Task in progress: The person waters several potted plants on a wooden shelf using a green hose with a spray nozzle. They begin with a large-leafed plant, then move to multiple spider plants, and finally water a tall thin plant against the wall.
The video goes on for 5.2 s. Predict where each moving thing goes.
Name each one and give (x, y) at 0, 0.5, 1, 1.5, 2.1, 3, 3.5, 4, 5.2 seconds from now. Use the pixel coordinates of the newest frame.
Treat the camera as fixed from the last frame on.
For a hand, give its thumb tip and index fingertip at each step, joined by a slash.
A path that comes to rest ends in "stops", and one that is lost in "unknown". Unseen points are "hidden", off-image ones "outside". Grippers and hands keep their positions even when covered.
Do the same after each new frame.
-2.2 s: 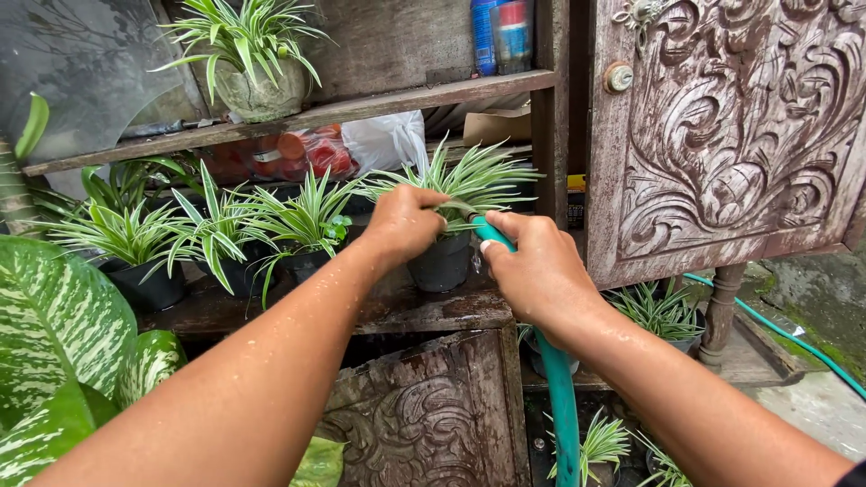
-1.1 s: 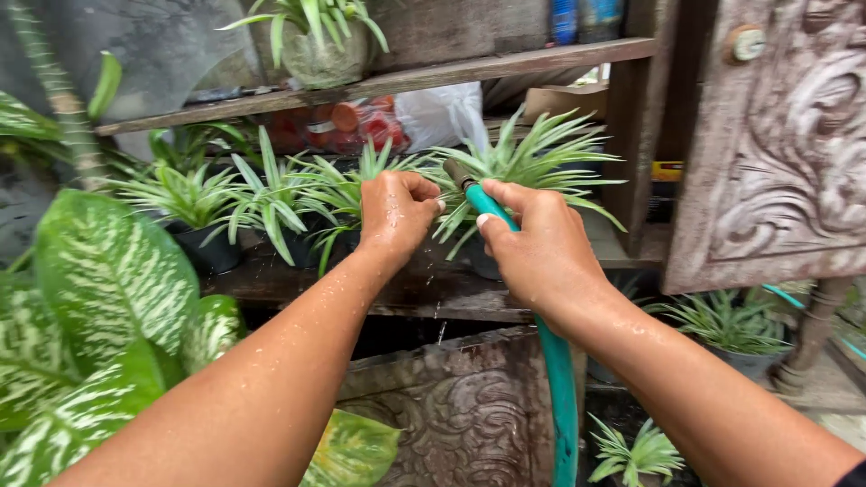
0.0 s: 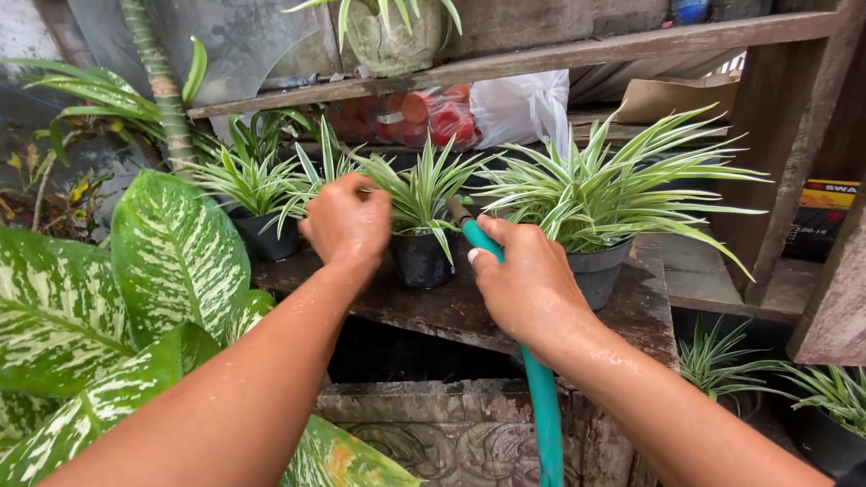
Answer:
green garden hose with nozzle: (539, 372) (533, 368) (531, 378) (523, 382) (509, 378) (431, 334) (435, 336) (429, 340) (347, 330)
left hand: (376, 197)/(382, 189) (422, 199)/(433, 192) (380, 201)/(395, 199) (396, 226)/(409, 207) (396, 220)/(406, 206) (366, 211)/(380, 196) (349, 187)/(362, 177) (327, 196)/(343, 178) (260, 223)/(279, 192)
right hand: (482, 253)/(484, 220) (475, 247)/(474, 212) (472, 257)/(471, 222) (466, 258)/(465, 223) (448, 255)/(446, 220) (385, 230)/(394, 207) (388, 229)/(396, 201) (381, 237)/(392, 203) (286, 232)/(295, 207)

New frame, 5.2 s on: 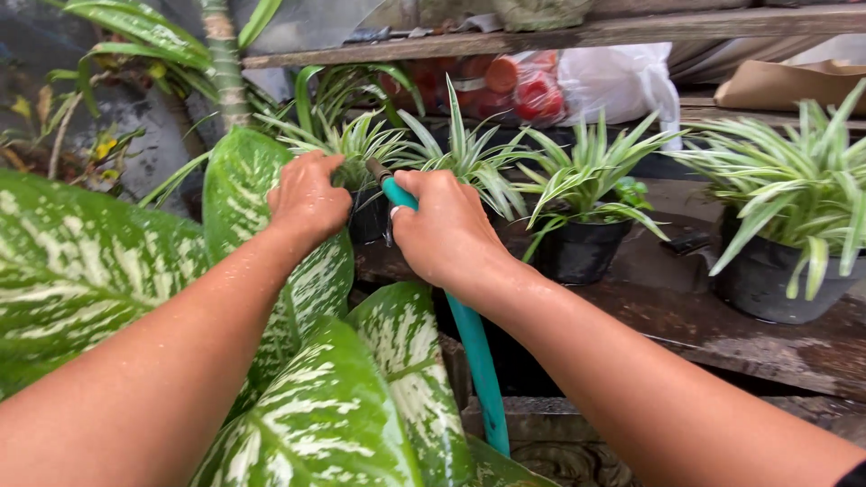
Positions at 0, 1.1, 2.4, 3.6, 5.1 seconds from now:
green garden hose with nozzle: (468, 325) (468, 312) (464, 294) (455, 285) (455, 293)
left hand: (329, 194)/(345, 159) (294, 110)/(299, 107) (328, 122)/(346, 114) (347, 175)/(353, 149) (334, 154)/(348, 139)
right hand: (403, 208)/(399, 178) (429, 208)/(408, 213) (404, 188)/(403, 165) (405, 186)/(404, 160) (416, 190)/(417, 172)

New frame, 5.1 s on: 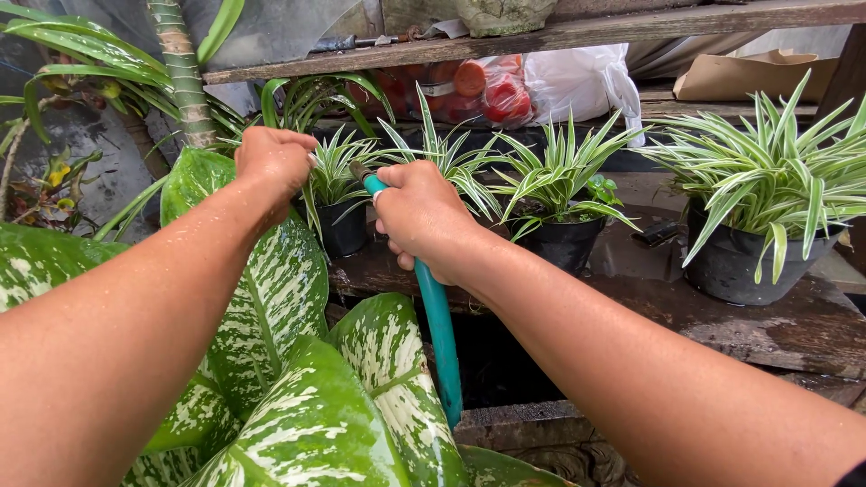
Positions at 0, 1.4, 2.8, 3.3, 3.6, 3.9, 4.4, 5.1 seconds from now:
green garden hose with nozzle: (434, 300) (465, 301) (569, 322) (700, 361) (667, 344) (658, 345) (675, 344) (684, 353)
left hand: (301, 165)/(315, 149) (411, 165)/(426, 146) (441, 134)/(448, 116) (524, 179)/(542, 167) (498, 195)/(517, 172) (488, 192)/(509, 178) (489, 146)/(507, 129) (505, 181)/(525, 176)
right hand: (387, 199)/(387, 180) (455, 178)/(464, 157) (541, 175)/(536, 140) (646, 221)/(636, 197) (610, 216)/(598, 193) (601, 218)/(590, 195) (614, 217)/(603, 193) (625, 222)/(606, 198)

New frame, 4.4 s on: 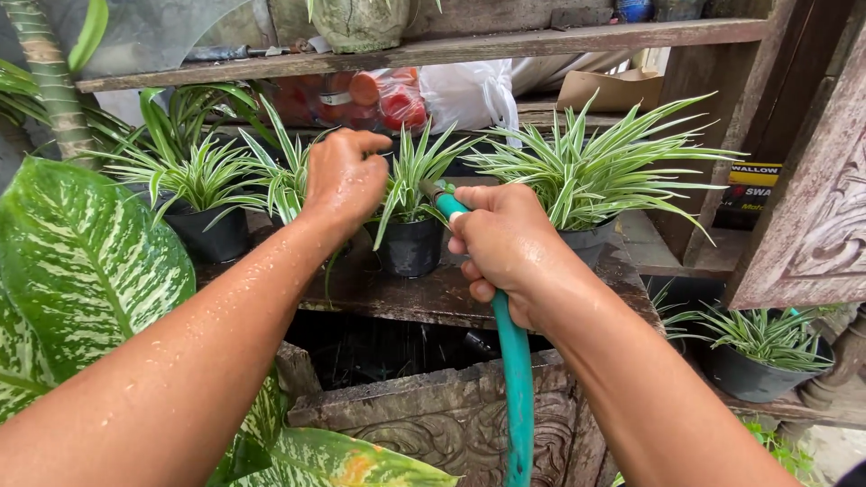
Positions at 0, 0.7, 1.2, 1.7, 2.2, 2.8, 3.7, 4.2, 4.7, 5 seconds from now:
green garden hose with nozzle: (513, 335) (517, 343) (555, 336) (695, 362) (718, 383) (682, 365) (674, 364) (684, 365) (686, 376) (693, 379)
left hand: (369, 159)/(390, 144) (387, 192)/(406, 188) (419, 147)/(436, 123) (559, 188)/(571, 166) (523, 204)/(550, 186) (519, 211)/(548, 199) (521, 210)/(548, 202) (562, 189)/(563, 191) (530, 198)/(554, 179) (527, 196)/(549, 191)
right hand: (454, 224)/(460, 203) (459, 229)/(461, 207) (506, 204)/(509, 180) (639, 220)/(631, 185) (664, 239)/(645, 202) (627, 226)/(613, 196) (618, 233)/(614, 206) (630, 226)/(627, 201) (626, 228)/(616, 196) (634, 236)/(625, 198)

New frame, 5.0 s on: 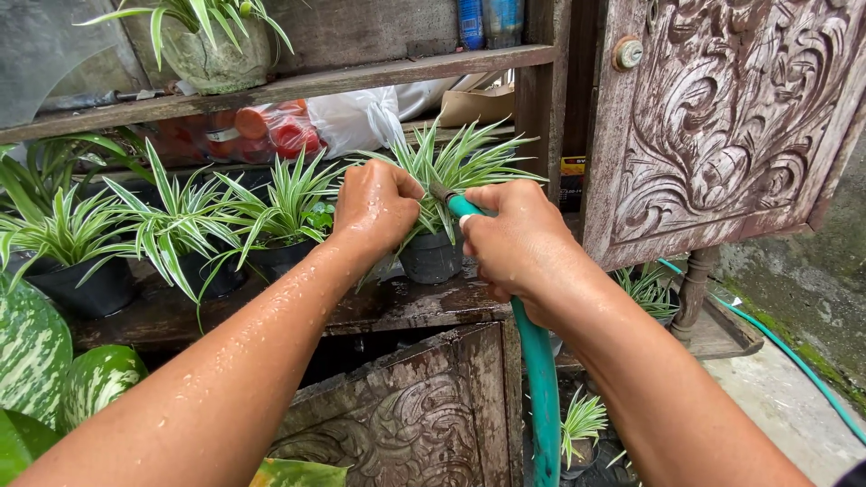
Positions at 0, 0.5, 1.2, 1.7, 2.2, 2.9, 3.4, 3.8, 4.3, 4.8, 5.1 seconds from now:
green garden hose with nozzle: (536, 345) (528, 347) (513, 345) (529, 341) (556, 346) (583, 341) (591, 347) (588, 348) (588, 349) (585, 347) (576, 340)
left hand: (401, 206)/(422, 199) (412, 198)/(416, 205) (403, 205)/(410, 196) (376, 182)/(391, 177) (400, 209)/(421, 187) (402, 212)/(419, 202) stops
right hand: (471, 231)/(469, 198) (470, 228)/(468, 198) (446, 224)/(447, 197) (468, 231)/(464, 204) (487, 241)/(480, 209) (503, 229)/(496, 203) (502, 242)/(494, 216) (499, 243)/(491, 218) (498, 242)/(490, 220) (498, 242)/(489, 219) (487, 226)/(478, 199)

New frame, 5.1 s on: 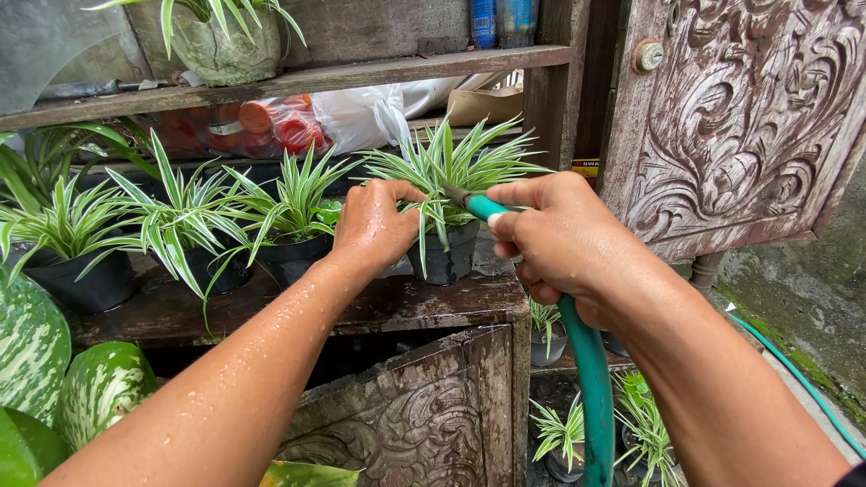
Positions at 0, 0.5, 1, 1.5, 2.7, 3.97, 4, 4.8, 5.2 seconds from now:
green garden hose with nozzle: (586, 345) (580, 341) (576, 348) (560, 351) (447, 351) (439, 356) stops
left hand: (409, 215)/(425, 203) (403, 214)/(418, 200) (419, 185)/(418, 212) (400, 214)/(408, 203) (316, 220)/(318, 197) (279, 242)/(293, 234) (278, 242)/(292, 234) (276, 243)/(292, 242) (278, 244)/(294, 243)
right hand: (497, 229)/(486, 201) (496, 226)/(485, 195) (497, 236)/(484, 205) (483, 234)/(465, 195) (369, 250)/(371, 230) (358, 253)/(356, 230) (356, 252)/(354, 229) (355, 257)/(356, 234) (353, 260)/(354, 239)

